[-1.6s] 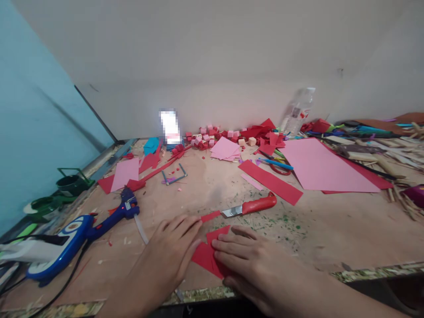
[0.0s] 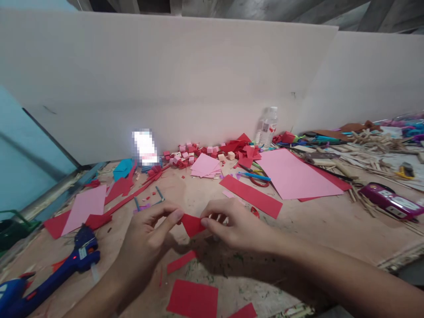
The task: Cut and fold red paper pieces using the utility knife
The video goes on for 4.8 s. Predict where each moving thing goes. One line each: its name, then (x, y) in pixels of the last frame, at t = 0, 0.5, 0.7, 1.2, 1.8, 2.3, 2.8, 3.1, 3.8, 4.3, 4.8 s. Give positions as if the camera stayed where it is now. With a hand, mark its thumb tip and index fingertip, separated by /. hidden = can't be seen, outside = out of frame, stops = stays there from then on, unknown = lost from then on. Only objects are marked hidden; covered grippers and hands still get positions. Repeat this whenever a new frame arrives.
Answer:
red utility knife: (252, 212) (252, 212) (252, 212) (252, 212) (252, 212) (252, 212) (252, 212) (252, 212) (252, 212) (236, 218) (250, 195)
red paper triangle: (193, 224) (202, 194) (229, 148) hidden hidden hidden hidden hidden hidden hidden hidden
long wide red paper strip: (252, 195) (252, 195) (252, 195) (252, 195) (252, 195) (251, 197) (251, 197) (248, 191) (198, 211) (176, 192) (202, 214)
small narrow red paper offcut: (182, 261) (182, 261) (182, 261) (180, 255) (179, 249) (179, 248) (180, 247) (181, 246) (177, 250) stops
left hand: (186, 212)/(185, 228) (183, 206)/(182, 220) (192, 232)/(188, 240) (189, 239)/(198, 245) (188, 242)/(187, 246) (191, 230)/(190, 238) (193, 235)/(189, 243) (192, 227)/(194, 231) (175, 212)/(177, 217) (160, 192)/(156, 203) (182, 226)/(194, 225)
right hand: (202, 223)/(199, 230) (213, 191)/(217, 197) (229, 146)/(229, 149) (241, 141)/(241, 142) (237, 185)/(239, 183) (238, 191)/(239, 190) (240, 193)/(234, 181) (242, 188)/(229, 172) (216, 230)/(212, 228) (239, 221)/(232, 221) (212, 241)/(202, 240)

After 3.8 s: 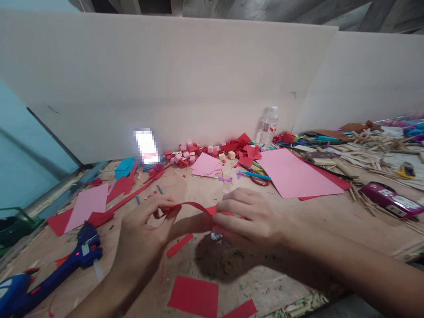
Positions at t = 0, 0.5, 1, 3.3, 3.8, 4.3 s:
red utility knife: (222, 235) (236, 216) (251, 192) stops
long wide red paper strip: (199, 208) (177, 190) (203, 210) (203, 215) (203, 213) (205, 211)
left hand: (176, 209)/(178, 214) (162, 190)/(157, 200) (183, 223)/(195, 222) unknown
right hand: (217, 227)/(213, 225) (240, 219)/(232, 219) (213, 236)/(204, 236) (206, 214)/(213, 223) (206, 212)/(211, 224) (206, 211)/(214, 221)

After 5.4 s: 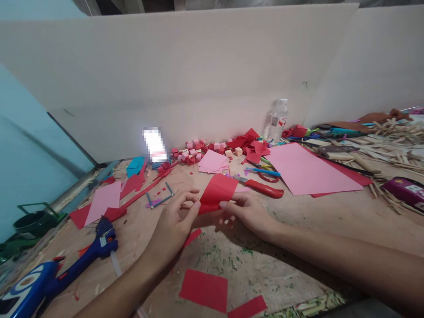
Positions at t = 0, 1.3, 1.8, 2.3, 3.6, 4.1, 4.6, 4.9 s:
long wide red paper strip: (217, 192) (218, 199) (218, 202) (218, 204) (216, 200) (211, 197) (267, 231) (219, 270)
left hand: (200, 201)/(201, 210) (211, 207)/(213, 216) (214, 214)/(216, 220) (213, 212)/(216, 221) (214, 207)/(214, 218) (211, 204)/(211, 215) (211, 241)/(230, 232) (208, 211)/(215, 218)
right hand: (215, 203)/(222, 216) (212, 214)/(212, 217) (214, 208)/(214, 215) (214, 211)/(219, 220) (211, 218)/(217, 230) (209, 226)/(214, 237) (216, 214)/(228, 224) (216, 214)/(226, 220)

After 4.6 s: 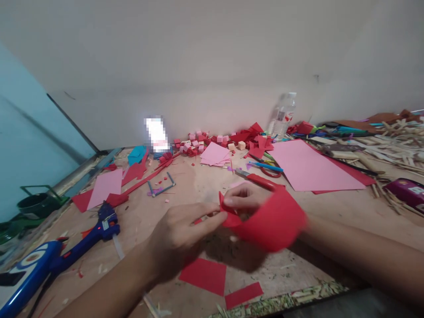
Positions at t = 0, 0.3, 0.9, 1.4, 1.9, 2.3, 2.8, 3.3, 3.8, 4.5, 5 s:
long wide red paper strip: (268, 223) (219, 256) (212, 263) (215, 259) (223, 273) (224, 273) (224, 273) (223, 271) (220, 270) (224, 276) (227, 275)
left hand: (212, 229)/(231, 222) (210, 201)/(217, 208) (222, 212)/(220, 231) (222, 210)/(220, 227) (221, 207)/(218, 217) (220, 206)/(217, 216) (220, 205)/(221, 214) (222, 205)/(220, 212) (223, 210)/(223, 219) (227, 222)/(225, 234) (221, 206)/(219, 213)
right hand: (218, 204)/(230, 214) (218, 204)/(227, 210) (218, 203)/(224, 209) (218, 200)/(229, 212) (210, 221)/(223, 227) (211, 221)/(224, 224) (211, 223)/(223, 225) (212, 214)/(221, 216) (215, 209)/(221, 212) (219, 199)/(226, 204) (212, 216)/(222, 221)

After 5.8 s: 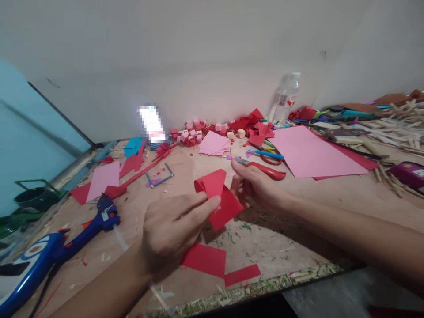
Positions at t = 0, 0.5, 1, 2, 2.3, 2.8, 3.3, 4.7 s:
long wide red paper strip: (219, 196) (214, 181) (216, 181) (216, 181) (209, 176) (212, 180) (205, 214) (223, 229)
left hand: (209, 215)/(221, 205) (225, 214)/(225, 202) (214, 188)/(213, 197) (214, 188)/(207, 179) (208, 186)/(204, 184) (211, 185)/(204, 189) (221, 210)/(217, 195) (219, 194)/(216, 195)
right hand: (227, 162)/(231, 199) (225, 177)/(231, 184) (219, 185)/(224, 192) (216, 186)/(222, 196) (215, 189)/(219, 194) (207, 203)/(215, 215) (216, 197)/(205, 192) (219, 188)/(221, 196)

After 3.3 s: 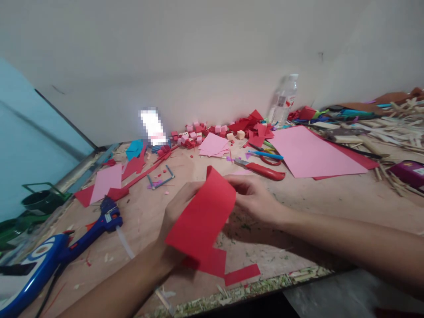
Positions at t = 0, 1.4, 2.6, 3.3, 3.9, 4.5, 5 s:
long wide red paper strip: (204, 215) (223, 229) (232, 240) (230, 236) (221, 231) (222, 205) (219, 202)
left hand: (220, 211)/(216, 196) (218, 195)/(215, 196) (219, 197)/(216, 210) (218, 197)/(215, 211) (207, 196)/(205, 190) (222, 210)/(221, 193) (207, 194)/(206, 185)
right hand: (215, 198)/(204, 193) (218, 189)/(220, 197) (215, 196)/(220, 207) (217, 195)/(225, 206) (232, 164)/(238, 175) (248, 205)/(242, 213) (244, 237)/(230, 242)

